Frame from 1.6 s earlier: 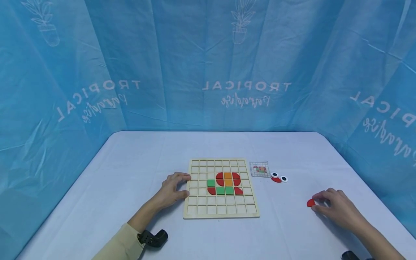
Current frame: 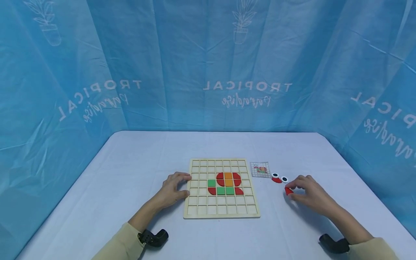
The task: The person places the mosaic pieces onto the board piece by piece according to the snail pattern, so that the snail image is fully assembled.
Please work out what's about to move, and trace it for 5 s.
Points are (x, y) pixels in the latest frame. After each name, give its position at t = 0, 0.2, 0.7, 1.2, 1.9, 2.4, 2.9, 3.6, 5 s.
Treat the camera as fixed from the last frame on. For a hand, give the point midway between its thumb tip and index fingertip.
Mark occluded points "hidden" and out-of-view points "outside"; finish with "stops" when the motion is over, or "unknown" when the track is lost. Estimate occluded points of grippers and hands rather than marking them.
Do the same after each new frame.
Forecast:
red quarter-circle mosaic piece: (289, 191) (269, 184) (228, 173) (212, 170) (211, 173) stops
right hand: (281, 191) (263, 184) (222, 173) (206, 171) (205, 174) (205, 175) (228, 169) (271, 180) (271, 185)

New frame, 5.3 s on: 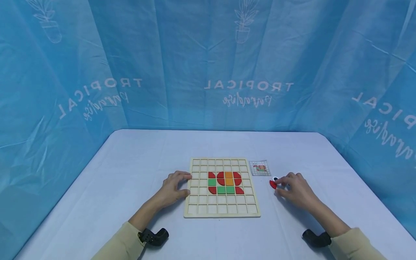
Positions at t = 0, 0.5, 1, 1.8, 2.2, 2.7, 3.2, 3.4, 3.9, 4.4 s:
red quarter-circle mosaic piece: (273, 184) (271, 189) (268, 186) (265, 186) (240, 175) (209, 171) (203, 174) stops
right hand: (270, 187) (270, 189) (263, 186) (261, 185) (236, 176) (206, 171) (200, 173) (200, 174) (200, 175) (202, 171)

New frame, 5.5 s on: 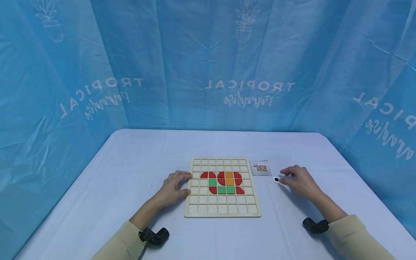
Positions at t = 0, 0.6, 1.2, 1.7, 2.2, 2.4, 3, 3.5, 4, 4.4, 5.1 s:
round black-and-white eye piece: hidden (285, 180) (275, 175) (233, 165) (213, 164) (212, 165) stops
right hand: (274, 177) (279, 180) (269, 175) (227, 166) (208, 164) (207, 165) (207, 168) (216, 162) (258, 169) (270, 177) (270, 179)

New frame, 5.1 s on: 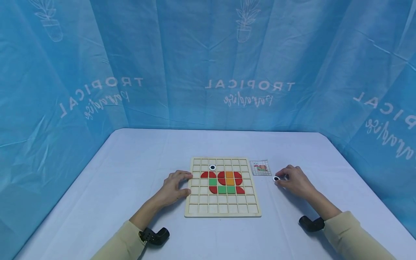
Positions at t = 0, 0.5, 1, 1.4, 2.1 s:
round black-and-white eye piece: (277, 178) (266, 173) (230, 165) (211, 163) (204, 166)
right hand: (271, 179) (260, 173) (224, 165) (206, 164) (199, 166)

